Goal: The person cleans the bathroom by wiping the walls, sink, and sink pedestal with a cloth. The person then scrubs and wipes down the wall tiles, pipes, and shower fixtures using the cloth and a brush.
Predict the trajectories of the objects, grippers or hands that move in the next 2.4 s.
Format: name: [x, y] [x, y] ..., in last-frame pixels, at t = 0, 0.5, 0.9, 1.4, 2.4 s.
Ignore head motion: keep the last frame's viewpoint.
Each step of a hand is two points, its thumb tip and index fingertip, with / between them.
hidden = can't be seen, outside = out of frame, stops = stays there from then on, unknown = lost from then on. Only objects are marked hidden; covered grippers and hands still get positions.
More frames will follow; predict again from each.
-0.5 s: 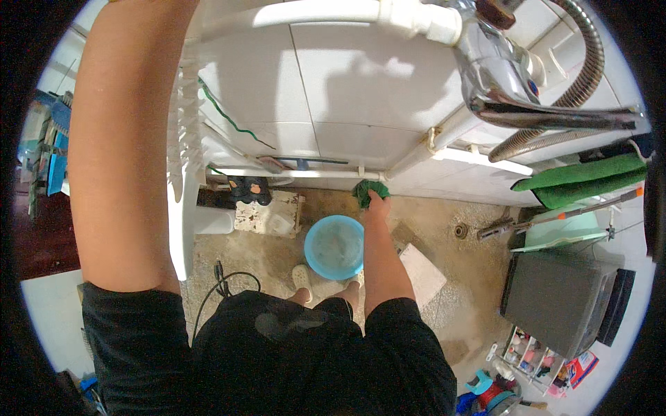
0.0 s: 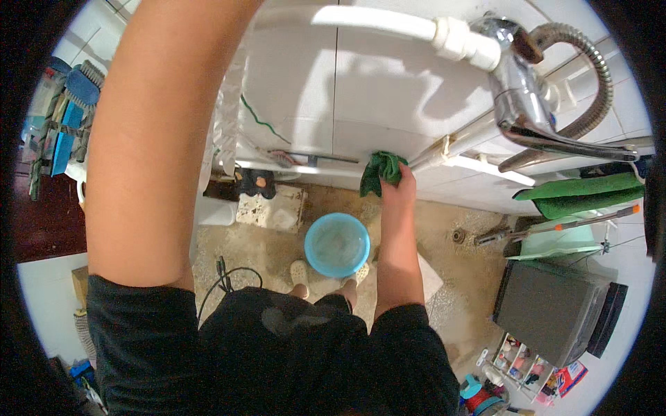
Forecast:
green cleaning cloth: [381, 171] [372, 220] [391, 255] [393, 255] [377, 264]
white long-handled plastic brushes: hidden hidden [334, 84] [378, 73] [378, 73]
right hand: [404, 166]/[400, 161] [385, 224]/[382, 209] [402, 258]/[397, 241] [402, 254]/[399, 239] [390, 268]/[390, 256]

